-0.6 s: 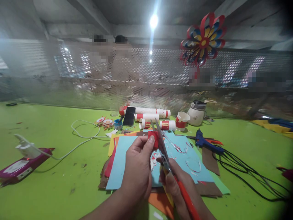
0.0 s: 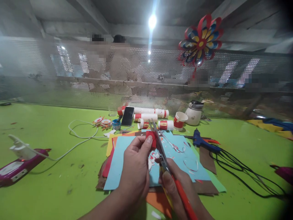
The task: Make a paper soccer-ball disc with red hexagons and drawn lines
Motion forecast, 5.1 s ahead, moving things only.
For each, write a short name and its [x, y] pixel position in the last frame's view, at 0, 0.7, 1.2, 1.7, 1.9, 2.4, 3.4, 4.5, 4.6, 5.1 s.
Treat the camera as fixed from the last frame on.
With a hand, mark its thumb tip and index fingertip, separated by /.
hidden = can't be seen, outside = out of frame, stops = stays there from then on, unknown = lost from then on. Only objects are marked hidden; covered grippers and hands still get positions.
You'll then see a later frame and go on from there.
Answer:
scissors with red and yellow handles: [165, 166] [167, 163] [187, 154] outside outside outside outside outside outside outside
small red paper piece: [152, 139] [150, 139] [159, 145] [165, 184] [169, 195] [172, 200] [170, 196] [169, 193] [168, 193] [164, 199]
left hand: [154, 137]/[153, 142] [154, 136]/[152, 141] [162, 143]/[158, 151] [170, 185]/[161, 194] [176, 198]/[166, 208] [178, 203]/[169, 212] [174, 200]/[165, 206] [175, 197]/[163, 201] [175, 197]/[163, 200] [171, 206]/[159, 207]
right hand: [162, 169]/[155, 168] [164, 166]/[158, 169] [190, 162]/[181, 163] outside/[235, 216] outside outside outside outside outside outside/[212, 210]

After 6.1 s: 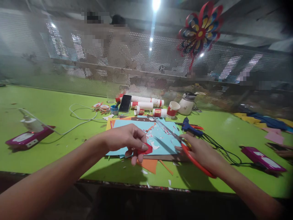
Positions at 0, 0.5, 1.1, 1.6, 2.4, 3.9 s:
scissors with red and yellow handles: [181, 141] [163, 142] [167, 150] [167, 150] [162, 140] [154, 137]
small red paper piece: [147, 149] [146, 144] [149, 145] [155, 125] [147, 121] [138, 112]
left hand: [151, 150]/[143, 152] [151, 146]/[143, 145] [153, 149]/[147, 147] [154, 128]/[154, 131] [148, 124]/[147, 126] [140, 113]/[140, 114]
right hand: [178, 147]/[177, 140] [162, 144]/[162, 142] [151, 148]/[155, 155] [155, 129]/[153, 137] [159, 138]/[157, 141] [153, 142]/[148, 141]

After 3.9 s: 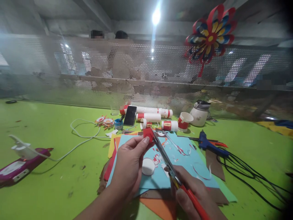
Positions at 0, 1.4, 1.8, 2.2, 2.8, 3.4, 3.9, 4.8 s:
scissors with red and yellow handles: [172, 173] [174, 178] [174, 179] [175, 179] [176, 180] [176, 179] [182, 181] [193, 158]
small red paper piece: [148, 135] [150, 137] [150, 138] [150, 138] [150, 139] [151, 140] [151, 139] [183, 179]
left hand: [151, 138]/[150, 138] [152, 139]/[153, 140] [153, 140]/[152, 141] [153, 140]/[153, 141] [153, 140]/[153, 141] [154, 142]/[153, 143] [154, 140]/[153, 142] [184, 177]/[182, 184]
right hand: [174, 187]/[163, 176] [171, 190]/[163, 177] [171, 190]/[162, 176] [173, 191]/[162, 175] [174, 193]/[162, 173] [173, 189]/[166, 183] [194, 193]/[173, 195] [185, 177]/[178, 158]

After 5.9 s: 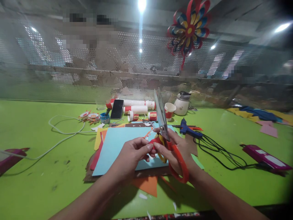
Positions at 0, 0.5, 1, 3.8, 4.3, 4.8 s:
scissors with red and yellow handles: [165, 133] [164, 143] [160, 152] hidden hidden [158, 154]
small red paper piece: [155, 145] [130, 122] [128, 121] [132, 125] stops
left hand: [155, 145]/[153, 150] [130, 124]/[129, 129] [129, 123]/[127, 126] [131, 126]/[131, 131] stops
right hand: [156, 143]/[154, 133] [166, 152]/[159, 146] [157, 161]/[153, 161] unknown

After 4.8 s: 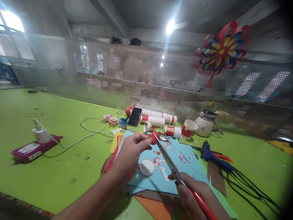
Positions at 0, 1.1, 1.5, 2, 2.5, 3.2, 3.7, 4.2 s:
scissors with red and yellow handles: [178, 177] [198, 194] [208, 203] [209, 201] [208, 200] [205, 201] [204, 200] [203, 200]
small red paper piece: [153, 137] [161, 161] [163, 165] stops
left hand: [153, 139]/[152, 143] [161, 163]/[157, 164] [164, 166]/[160, 166] stops

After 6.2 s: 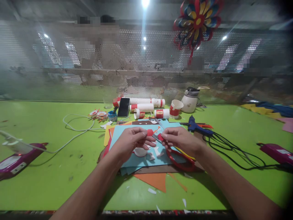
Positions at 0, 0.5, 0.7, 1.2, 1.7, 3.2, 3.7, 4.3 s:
small red paper piece: [150, 133] [148, 132] [145, 129] [142, 127] [143, 129] [151, 137] [151, 137] [149, 132]
left hand: [151, 133]/[149, 136] [147, 132]/[148, 134] [144, 130]/[144, 131] [141, 128]/[141, 129] [143, 129]/[143, 131] [152, 137]/[150, 140] [153, 138]/[150, 140] [150, 133]/[149, 135]
right hand: [161, 135]/[163, 143] [158, 172]/[161, 176] [158, 168]/[161, 174] [156, 171]/[161, 176] [165, 178]/[172, 185] [163, 196]/[160, 188] [165, 191]/[160, 187] [179, 155]/[170, 147]

